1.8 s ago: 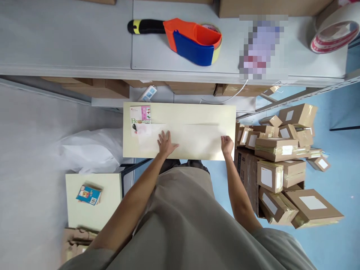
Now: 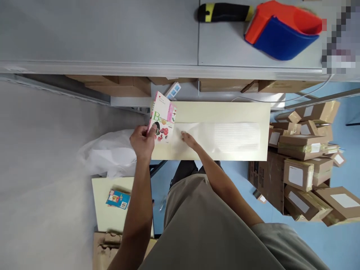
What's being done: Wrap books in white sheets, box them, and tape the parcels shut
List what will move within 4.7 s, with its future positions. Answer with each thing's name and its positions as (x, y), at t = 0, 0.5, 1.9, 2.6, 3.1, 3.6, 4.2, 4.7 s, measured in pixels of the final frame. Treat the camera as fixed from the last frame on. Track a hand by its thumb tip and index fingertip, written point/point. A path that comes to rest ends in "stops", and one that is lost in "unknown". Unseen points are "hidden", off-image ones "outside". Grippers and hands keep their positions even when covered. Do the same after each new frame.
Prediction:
translucent white wrapping sheet: (215, 139) (213, 138) (215, 136) (206, 135) (207, 136) (205, 137) (202, 137) (196, 139)
pink and white book: (163, 119) (241, 141) (233, 134) (232, 133) (232, 134) (233, 135) (229, 134) (225, 136)
left hand: (156, 126)/(151, 134) (234, 146)/(230, 151) (225, 139)/(223, 140) (225, 140)/(222, 142) (231, 142)/(221, 139) (227, 144)/(228, 141) (234, 151)/(231, 142) (225, 150)/(224, 146)
right hand: (182, 131)/(181, 137) (253, 134)/(247, 134) (252, 142)/(251, 144) (230, 144)/(225, 142) (245, 132)/(243, 130) (239, 126)/(242, 130) (234, 127)/(236, 116) (228, 130)/(226, 125)

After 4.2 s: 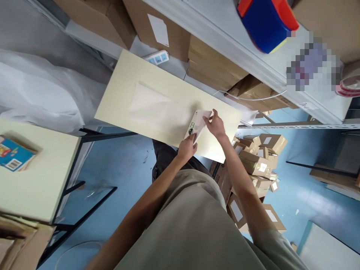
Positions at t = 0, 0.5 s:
translucent white wrapping sheet: (166, 112) (158, 111)
left hand: (195, 143)/(197, 134) (186, 139)/(188, 135)
right hand: (203, 118)/(209, 110) (197, 120)/(197, 115)

